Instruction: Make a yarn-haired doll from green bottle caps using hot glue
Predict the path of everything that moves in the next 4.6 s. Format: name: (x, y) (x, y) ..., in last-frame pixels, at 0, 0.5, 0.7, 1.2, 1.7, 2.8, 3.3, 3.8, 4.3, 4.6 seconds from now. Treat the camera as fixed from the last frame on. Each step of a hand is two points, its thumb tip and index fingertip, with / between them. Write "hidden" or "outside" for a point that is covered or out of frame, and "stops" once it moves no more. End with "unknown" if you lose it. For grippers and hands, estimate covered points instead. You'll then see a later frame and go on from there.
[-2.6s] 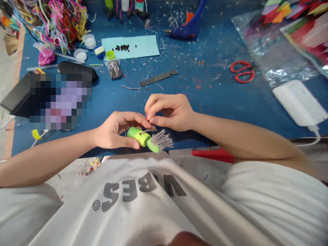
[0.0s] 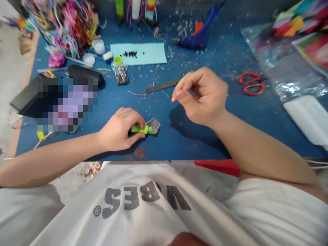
green bottle-cap doll with yarn hair: (146, 129) (143, 141) stops
blue hot glue gun: (197, 38) (197, 38) (197, 38) (197, 38) (197, 38) (197, 38) (197, 38) (197, 33) outside outside
left hand: (144, 134)/(140, 128) (112, 92)/(114, 87) (71, 52)/(76, 52) (82, 58)/(77, 56) (78, 47)/(78, 40) unknown

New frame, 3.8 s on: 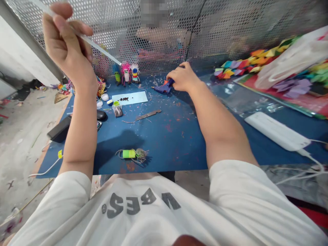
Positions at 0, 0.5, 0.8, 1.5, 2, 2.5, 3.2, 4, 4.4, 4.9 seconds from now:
blue hot glue gun: (166, 87) (153, 73) (155, 70) (156, 71) (155, 73) (150, 79) (146, 82) (146, 82) (137, 91) (133, 94)
translucent glue stick: (77, 32) (120, 44) (125, 49) (124, 47) (122, 46) (128, 52) (137, 50) (147, 43) (141, 59) (140, 62)
left hand: (53, 22)/(85, 21) (107, 36)/(120, 31) (120, 32)/(127, 33) (137, 56)/(145, 51) (135, 52)/(141, 54) (145, 64)/(143, 65) (143, 64)/(140, 57) (133, 57)/(135, 47) (150, 47)/(140, 51) unknown
right hand: (167, 81)/(168, 82) (159, 78)/(159, 70) (161, 74)/(161, 67) (162, 74)/(163, 70) (162, 75)/(164, 74) (159, 81)/(159, 79) (155, 81)/(156, 78) (157, 76)/(156, 75) (151, 83)/(153, 80) (151, 83)/(153, 80)

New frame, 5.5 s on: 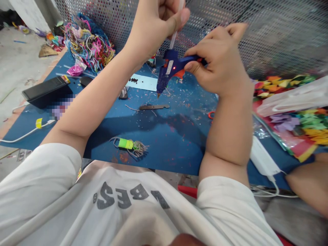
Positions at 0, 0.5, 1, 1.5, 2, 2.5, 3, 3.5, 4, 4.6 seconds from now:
green bottle-cap doll with yarn hair: (130, 144) (130, 144) (130, 144) (130, 144) (135, 133) (159, 93) (144, 67) (160, 67) stops
blue hot glue gun: (172, 67) (170, 68) (184, 63) (188, 60) (188, 65) (198, 58) (210, 47) (203, 57) (200, 60) (198, 60)
translucent glue stick: (177, 20) (179, 10) (209, 23) (208, 32) (216, 64) (243, 84) (251, 80) (278, 82) (271, 81) (267, 81)
left hand: (190, 11)/(178, 11) (188, 18)/(174, 19) outside (115, 146)/(124, 132) (132, 137)/(126, 137) (156, 95)/(158, 101) (146, 64)/(145, 75) (161, 70)/(161, 74) (162, 70)/(161, 73) (161, 73)/(161, 73)
right hand: (184, 64)/(181, 62) (179, 63)/(180, 63) (192, 61)/(194, 66) (193, 65)/(196, 59) (190, 73)/(197, 61) (191, 67)/(191, 58) (197, 59)/(198, 55) (189, 62)/(198, 65) (193, 66)/(197, 70) (195, 66)/(195, 71)

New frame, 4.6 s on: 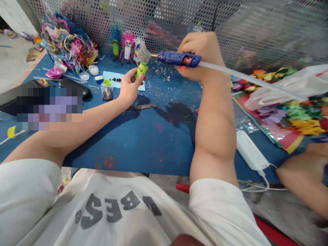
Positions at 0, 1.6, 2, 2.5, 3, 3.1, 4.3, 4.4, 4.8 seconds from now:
green bottle-cap doll with yarn hair: (142, 68) (137, 65) (128, 112) (120, 142) stops
blue hot glue gun: (178, 59) hidden (171, 79) (176, 80) stops
translucent glue stick: (243, 77) hidden (184, 99) (186, 100) (189, 103) stops
flat metal blade: (142, 107) (142, 107) (142, 107) (142, 107) (137, 105) (138, 104) (139, 104) (142, 100) (134, 124)
short grey yarn piece: (119, 110) (119, 110) (119, 110) (119, 110) (121, 107) (121, 107) (126, 111) (125, 104) (129, 107)
left hand: (144, 73)/(144, 73) (135, 68)/(138, 72) (122, 115)/(122, 116) (115, 123)/(121, 123) (115, 107)/(118, 109) (108, 128)/(111, 137) (118, 116)/(122, 117) (119, 110)/(123, 111) (129, 106)/(132, 100)

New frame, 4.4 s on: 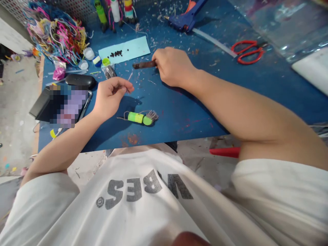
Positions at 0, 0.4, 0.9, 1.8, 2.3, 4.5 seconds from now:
flat metal blade: (147, 65) (147, 97) (145, 83) (159, 48) hidden (158, 29)
short grey yarn piece: (130, 77) (136, 81) (136, 80) (137, 77) hidden (134, 75)
left hand: (126, 87)/(130, 88) (136, 81)/(136, 72) (142, 83)/(140, 75) (146, 76)/(142, 87) (141, 79)/(138, 89) (134, 73)/(127, 88)
right hand: (146, 68)/(151, 68) (140, 91)/(139, 82) (137, 85)/(143, 87) (134, 73)/(140, 77) unknown

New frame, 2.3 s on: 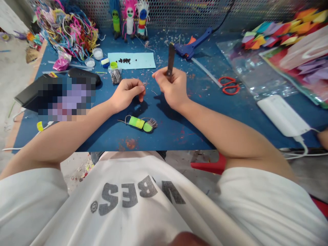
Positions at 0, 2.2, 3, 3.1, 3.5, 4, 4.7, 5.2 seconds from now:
flat metal blade: hidden (168, 49) (150, 78) (150, 79) (145, 82) (155, 82) hidden hidden
short grey yarn piece: hidden (142, 81) (139, 80) (139, 80) (146, 83) (145, 87) stops
left hand: (147, 87)/(142, 95) (143, 80)/(132, 92) (143, 75)/(132, 91) (144, 76)/(133, 91) (147, 83)/(136, 93) (144, 88)/(136, 97) (147, 93)/(146, 88) (147, 89)/(146, 89)

